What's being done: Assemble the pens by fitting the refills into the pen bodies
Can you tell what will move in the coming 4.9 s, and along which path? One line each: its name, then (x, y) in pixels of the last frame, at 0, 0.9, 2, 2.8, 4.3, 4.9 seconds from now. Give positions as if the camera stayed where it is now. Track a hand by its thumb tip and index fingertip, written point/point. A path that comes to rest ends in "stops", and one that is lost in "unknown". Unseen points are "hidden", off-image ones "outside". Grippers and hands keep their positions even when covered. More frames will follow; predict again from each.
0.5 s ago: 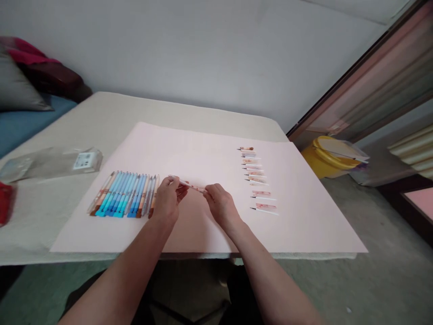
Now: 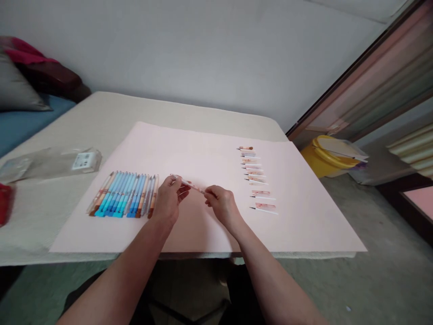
pink patterned pen barrel: (198, 190) (192, 192) (190, 192) stops
left hand: (184, 177)/(183, 181) (184, 174)/(183, 176) (180, 174)/(178, 169) (182, 175)/(175, 166) (173, 168)/(175, 169) (173, 168)/(175, 169)
right hand: (208, 194)/(204, 196) (196, 197)/(198, 203) (194, 197)/(195, 204) (194, 197)/(195, 203) (193, 199)/(191, 204) (192, 199)/(190, 205)

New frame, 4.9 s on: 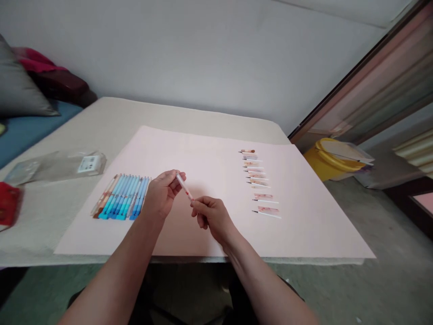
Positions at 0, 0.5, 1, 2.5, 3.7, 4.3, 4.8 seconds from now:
pen tip section with refill: (181, 181) (179, 183) (179, 182) (183, 184) hidden (162, 187) (162, 187)
pink patterned pen barrel: (190, 196) (188, 197) (188, 198) (189, 200) hidden (159, 207) (159, 207)
left hand: (175, 172)/(177, 173) (176, 172)/(176, 173) (176, 172)/(177, 173) (182, 175)/(182, 174) (207, 209)/(220, 201) unknown

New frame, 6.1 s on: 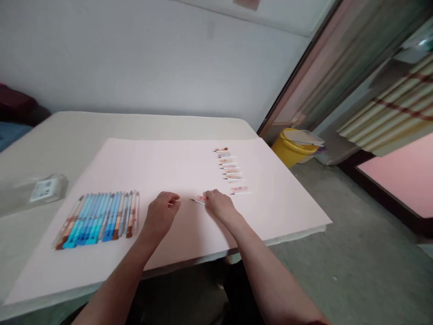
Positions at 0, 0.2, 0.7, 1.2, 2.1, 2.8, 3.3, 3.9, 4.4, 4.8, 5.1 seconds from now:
white pen refill: (199, 203) (184, 203) (184, 206) (182, 206) (168, 201) (171, 205) (170, 203) (168, 197) (169, 198) (167, 198) (165, 197)
pink patterned pen barrel: (201, 198) (185, 196) (174, 194) stops
translucent pen tip section: (241, 202) (241, 202) (241, 202) (241, 202) hidden hidden hidden (155, 192) (158, 193) (160, 194) (165, 194)
left hand: (178, 201)/(179, 199) (174, 196)/(173, 192) (166, 197)/(165, 192) (161, 194)/(161, 192) (171, 196)/(169, 196) (170, 199)/(170, 199) (170, 197)/(170, 197) (153, 193)/(148, 188) (158, 193)/(154, 189) (161, 192)/(156, 190) (169, 195)/(159, 193)
right hand: (209, 199)/(207, 198) (192, 201)/(191, 200) (207, 198)/(205, 201) (195, 212)/(193, 211) (190, 198)/(191, 203) (194, 203)/(193, 201) (178, 204)/(181, 209) (190, 201)/(187, 202) (189, 202)/(186, 203) (184, 204)/(182, 205) (181, 204)/(181, 204)

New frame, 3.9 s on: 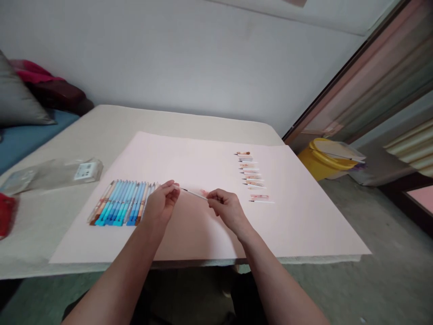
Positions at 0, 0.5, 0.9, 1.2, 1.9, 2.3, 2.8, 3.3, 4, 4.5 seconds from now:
white pen refill: (195, 194) (196, 195) (193, 194) (191, 193) (191, 193) (191, 192) (185, 189) (179, 188) (184, 190) (184, 190)
translucent pen tip section: (175, 187) (178, 188) (180, 189) (184, 190) (186, 189) (185, 189) (175, 186) (170, 186) (177, 187) (177, 186)
left hand: (175, 188)/(172, 182) (181, 188)/(177, 183) (184, 187)/(179, 185) (191, 192)/(182, 188) (193, 192)/(190, 188) (193, 191)/(191, 190) (182, 185)/(177, 187) (176, 185)/(172, 186) (184, 187)/(181, 186) (185, 187)/(183, 186)
right hand: (211, 201)/(209, 202) (210, 202)/(207, 202) (205, 203)/(203, 203) (202, 202)/(201, 202) (205, 199)/(204, 201) (204, 199)/(205, 200) (221, 187)/(219, 193) (210, 197)/(210, 197) (206, 199)/(203, 199) (207, 199)/(204, 200)

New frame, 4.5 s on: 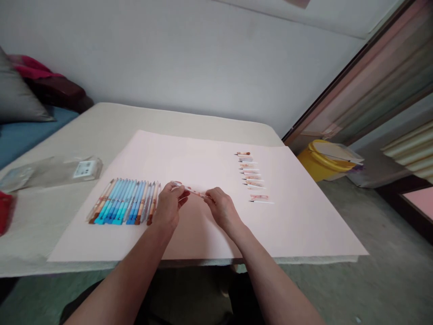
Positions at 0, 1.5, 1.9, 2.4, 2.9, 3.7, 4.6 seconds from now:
pink patterned pen barrel: (200, 194) (194, 196) (193, 195) (193, 197) (191, 196) (192, 196) (196, 200)
left hand: (186, 186)/(183, 185) (185, 182)/(183, 186) (185, 182)/(183, 180) (183, 181)/(182, 179) (183, 181)/(180, 178) (182, 181)/(177, 175) (184, 183)/(177, 173)
right hand: (208, 198)/(205, 199) (201, 201)/(199, 206) (200, 200)/(200, 208) (198, 201)/(199, 209) (196, 202)/(198, 209) stops

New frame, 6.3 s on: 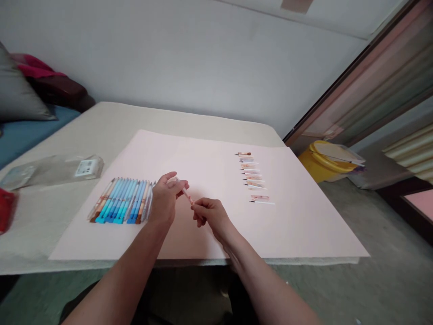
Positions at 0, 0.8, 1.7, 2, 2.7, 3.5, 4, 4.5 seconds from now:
pink patterned pen barrel: (191, 200) (191, 201) (191, 202) (189, 202) (172, 208) (168, 212) (165, 211) (158, 212)
translucent pen tip section: (182, 186) (182, 186) (179, 187) (179, 183) (169, 192) (169, 191) (166, 191) (161, 192)
left hand: (185, 181)/(177, 173) (182, 180)/(175, 172) (177, 180)/(171, 176) (182, 178)/(173, 171) (219, 219)/(224, 220) (218, 220)/(220, 222) (213, 219)/(219, 224) unknown
right hand: (193, 206)/(193, 212) (194, 204)/(195, 211) (194, 208)/(189, 198) (194, 207)/(192, 207) (167, 215)/(164, 216) (164, 211)/(159, 210) (166, 215)/(156, 209) unknown

